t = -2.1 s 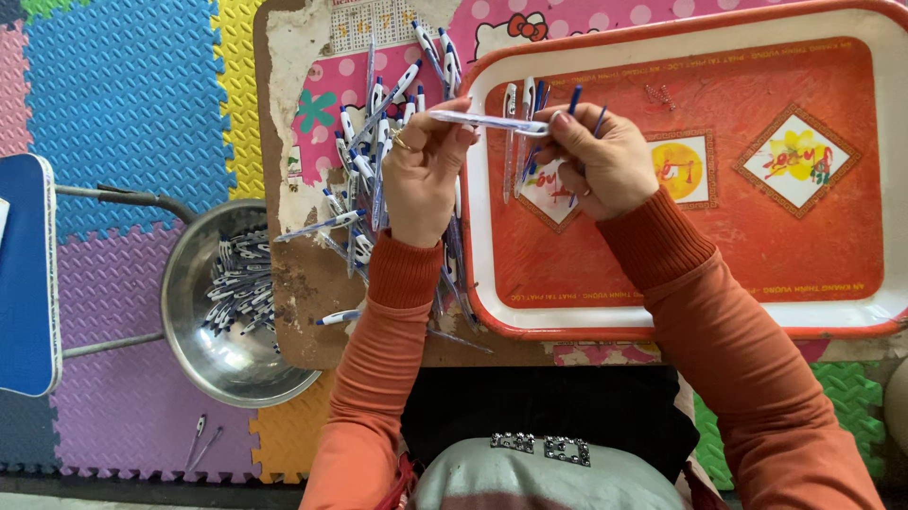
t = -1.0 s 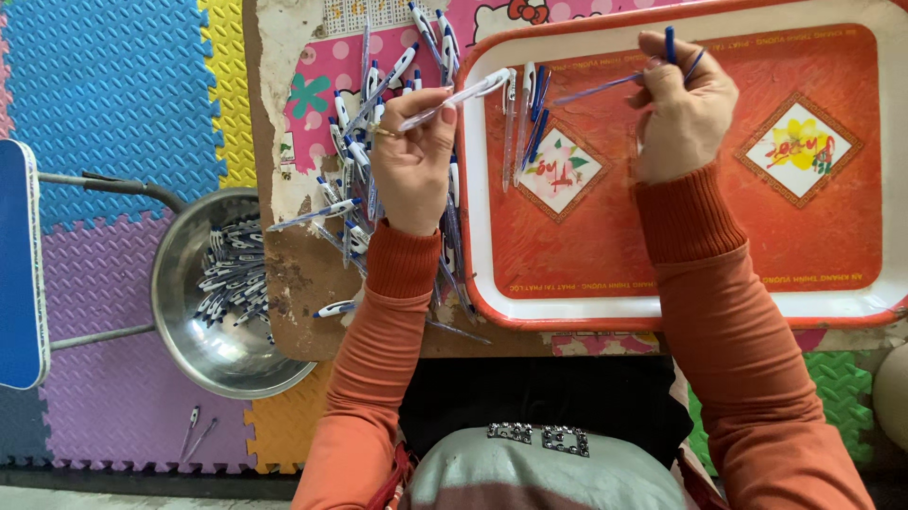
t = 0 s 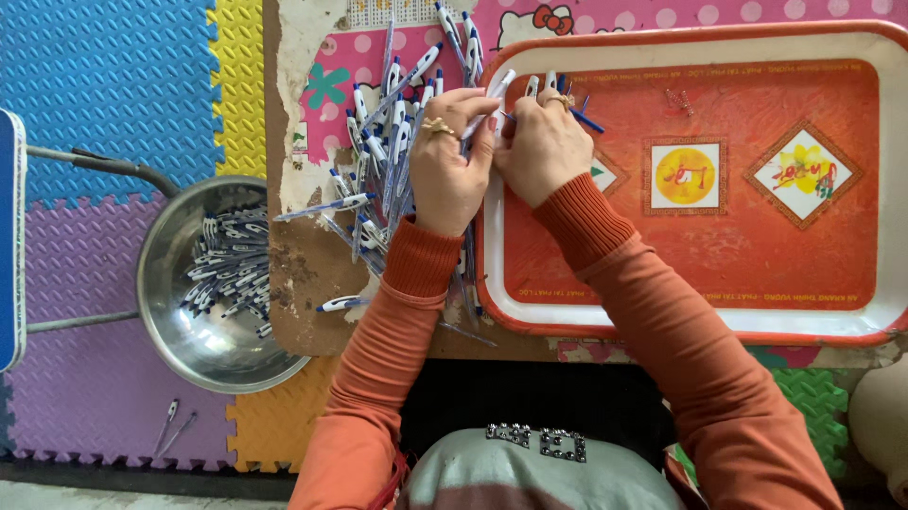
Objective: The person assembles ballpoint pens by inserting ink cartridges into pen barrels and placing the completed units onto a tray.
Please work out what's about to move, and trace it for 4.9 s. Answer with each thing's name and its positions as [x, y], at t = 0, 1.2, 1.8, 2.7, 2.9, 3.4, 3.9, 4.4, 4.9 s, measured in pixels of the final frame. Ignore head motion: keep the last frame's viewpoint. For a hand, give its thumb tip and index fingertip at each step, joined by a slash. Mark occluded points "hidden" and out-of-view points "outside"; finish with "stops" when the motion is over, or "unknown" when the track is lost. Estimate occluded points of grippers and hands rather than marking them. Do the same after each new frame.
clear pen barrel with white clip: [480, 113] [512, 132] [512, 132] hidden hidden hidden hidden hidden hidden
clear pen barrel with white clip: hidden hidden hidden [492, 104] [509, 114] [523, 122] [524, 119] [527, 124] [513, 113]
right hand: [501, 127]/[518, 131] [645, 97]/[646, 98] [705, 72]/[693, 79] [582, 93]/[576, 83] [594, 90]/[590, 81] [590, 85]/[594, 73] [545, 122]/[546, 109] [545, 117]/[548, 111] [554, 108]/[544, 104]

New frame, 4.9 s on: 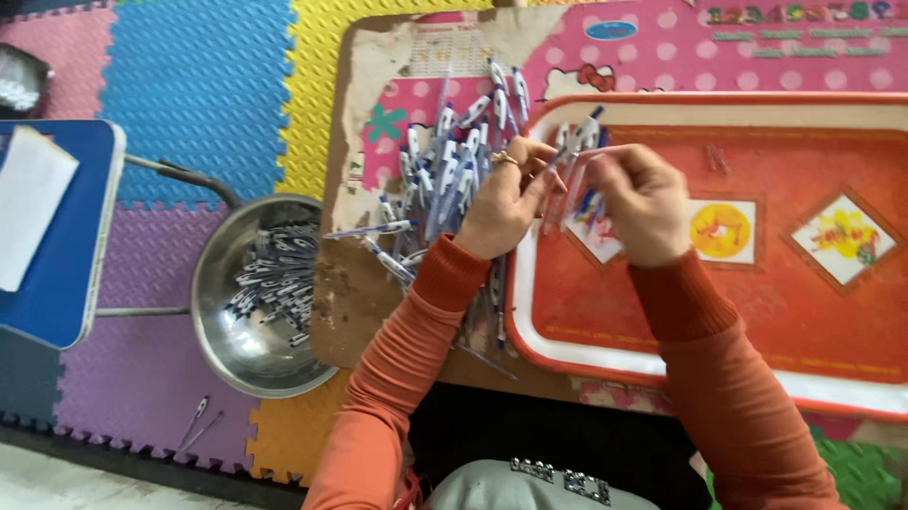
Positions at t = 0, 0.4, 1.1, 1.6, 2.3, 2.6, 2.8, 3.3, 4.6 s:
clear pen barrel with white clip: [556, 159] [565, 181] [562, 176] [559, 177] [542, 150] [527, 142] [521, 141] [531, 150] [518, 150]
thin blue rod: hidden [654, 163] [653, 161] [653, 159] [621, 193] [621, 196] [622, 194] [627, 191] [626, 178]
blue pen plunger: hidden hidden [651, 137] [645, 142] [600, 160] [597, 158] stops
left hand: [555, 173]/[559, 158] [570, 185]/[572, 177] [564, 181]/[571, 179] [567, 178]/[569, 166] [556, 168]/[549, 136] [537, 158]/[528, 122] [529, 156]/[522, 125] [540, 162]/[533, 135] [566, 174]/[574, 153]
right hand: [595, 157]/[586, 153] [629, 141]/[622, 148] [648, 129]/[624, 135] [616, 145]/[615, 146] [591, 179]/[579, 173] [587, 178]/[577, 174] [586, 181]/[581, 181] [592, 172]/[582, 165] [588, 174]/[585, 176]

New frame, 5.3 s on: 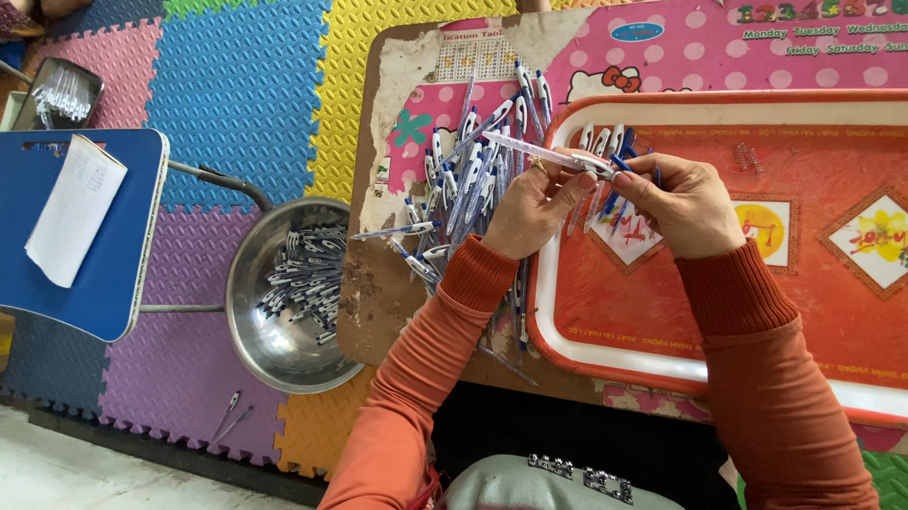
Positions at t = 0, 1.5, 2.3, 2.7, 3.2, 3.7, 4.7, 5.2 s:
clear pen barrel with white clip: [548, 154] [547, 155] [546, 155] [547, 155] [534, 154] [521, 147] [512, 175] [511, 173]
blue pen plunger: [623, 166] [619, 167] [619, 166] [619, 166] [620, 169] [632, 164] [625, 177] [683, 161]
thin blue ink refill: hidden hidden hidden hidden [596, 176] [598, 169] [609, 183] [672, 159]
left hand: [586, 183]/[594, 167] [595, 178]/[608, 158] [599, 179]/[606, 159] [594, 179]/[604, 162] [584, 176]/[598, 159] [574, 168]/[585, 159] [572, 166]/[569, 147] [569, 163]/[563, 144]
right hand: [616, 178]/[617, 176] [612, 180]/[613, 178] [612, 178]/[613, 177] [612, 178]/[613, 176] [614, 180]/[615, 176] [625, 174]/[627, 187] [618, 189]/[618, 182] [677, 170]/[678, 164]

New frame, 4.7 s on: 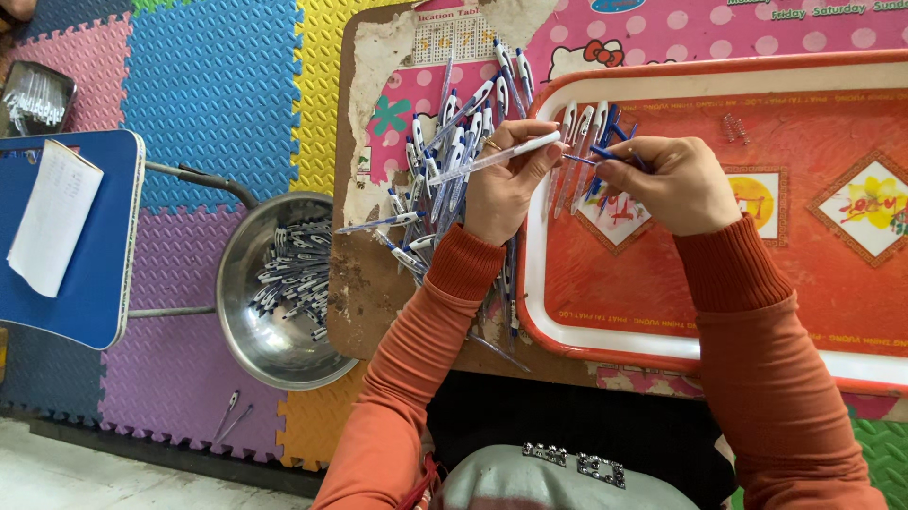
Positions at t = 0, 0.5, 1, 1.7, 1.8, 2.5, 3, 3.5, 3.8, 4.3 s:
clear pen barrel with white clip: [494, 159] [493, 157] [495, 157] [509, 165] [513, 165] [566, 161] [567, 170] stops
blue pen plunger: [610, 156] [669, 135] [633, 139] [614, 159] [611, 162] [611, 162] hidden hidden hidden hidden
thin blue ink refill: [593, 163] [658, 134] [624, 141] [633, 144] stops
left hand: [555, 147]/[551, 127] [552, 144]/[544, 125] [556, 146]/[549, 126] [569, 152]/[563, 135] [569, 153]/[566, 135] [566, 129]/[581, 111] [459, 153]/[464, 131] [470, 239]/[464, 225] [476, 240]/[470, 232] [476, 221]/[467, 211]
right hand: [603, 168]/[603, 161] [664, 145]/[665, 139] [630, 156]/[632, 147] [593, 171]/[594, 161] [636, 153]/[639, 148] [717, 128]/[705, 125] [617, 166]/[630, 167] [602, 156]/[616, 144] [611, 156]/[605, 159] [600, 171]/[598, 167]

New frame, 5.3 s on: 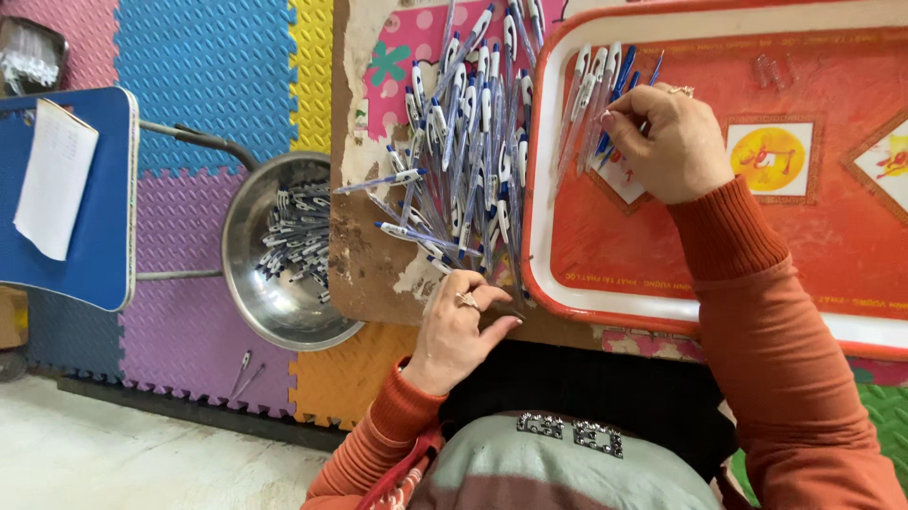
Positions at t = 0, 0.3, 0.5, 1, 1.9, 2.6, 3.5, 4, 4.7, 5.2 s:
clear pen barrel with white clip: hidden hidden hidden hidden [535, 91] [581, 85] [592, 100] [591, 102] [596, 113] [599, 119]
thin blue rod: hidden hidden hidden hidden hidden hidden hidden hidden [691, 85] [749, 94]
blue pen plunger: hidden hidden hidden hidden hidden [627, 25] [642, 42] [640, 40] [694, 41] [739, 42]
left hand: [516, 320]/[504, 300] [496, 236]/[492, 230] [491, 140]/[486, 128] [477, 137]/[488, 108] [486, 55]/[484, 33] [567, 109]/[582, 91] [586, 123]/[590, 96] [588, 126]/[590, 98] [598, 126]/[595, 115] [591, 121]/[603, 133]
right hand: [611, 117]/[616, 123] [608, 123]/[606, 118] [606, 124]/[606, 118] [605, 125]/[604, 119] [599, 115]/[580, 126] [669, 65]/[664, 45] [609, 102]/[610, 96] [616, 101]/[614, 99] [663, 60]/[656, 77] [789, 15]/[773, 29]

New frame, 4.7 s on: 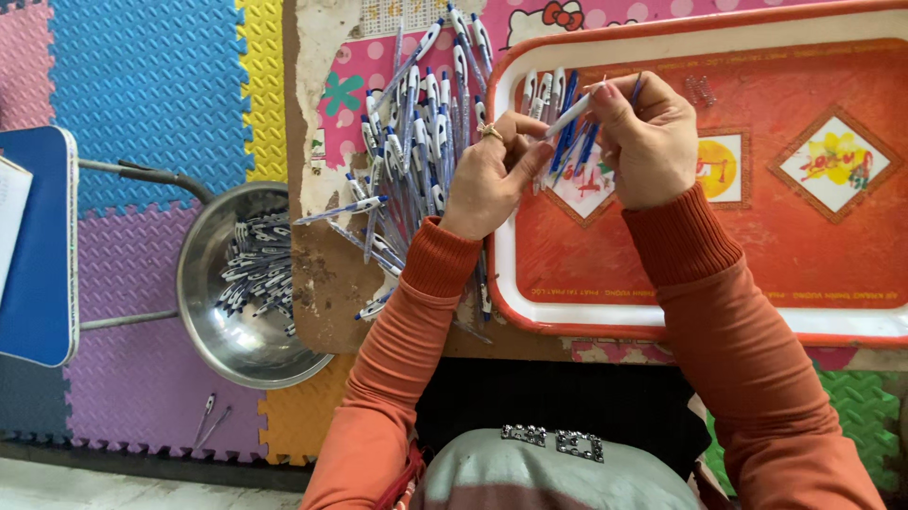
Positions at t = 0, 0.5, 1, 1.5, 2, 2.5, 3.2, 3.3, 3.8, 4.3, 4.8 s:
clear pen barrel with white clip: [546, 135] [550, 140] [550, 142] [550, 139] [553, 136] [542, 118] [535, 115] [535, 110] [537, 120] [565, 129] [549, 124]
thin blue rod: [630, 106] [682, 112] [720, 97] [699, 106] [726, 101] [671, 104] [770, 71] hidden hidden hidden hidden
blue pen plunger: [628, 67] [667, 67] [696, 58] [649, 113] [690, 89] [622, 120] [703, 94] [686, 111] [578, 123] stops
thin blue ink refill: hidden [615, 99] [627, 96] [627, 90] [684, 66] [621, 90] [691, 88] [673, 107] [591, 127] [586, 134] [586, 134]
left hand: [549, 147]/[546, 137] [542, 142]/[555, 152] [545, 147]/[551, 146] [547, 150]/[551, 137] [543, 149]/[556, 121] [534, 147]/[556, 126] [548, 139]/[555, 113] [540, 136]/[549, 108] [529, 140]/[536, 108] [564, 162]/[555, 124] [560, 165]/[558, 126]
right hand: [602, 85]/[598, 100] [708, 42]/[696, 54] [756, 32]/[725, 30] [661, 69]/[660, 75] [716, 46]/[723, 61] [627, 76]/[646, 86] [725, 43]/[729, 51] [694, 60]/[698, 64] [598, 105]/[611, 99] [634, 201]/[650, 192] [685, 86]/[692, 88]

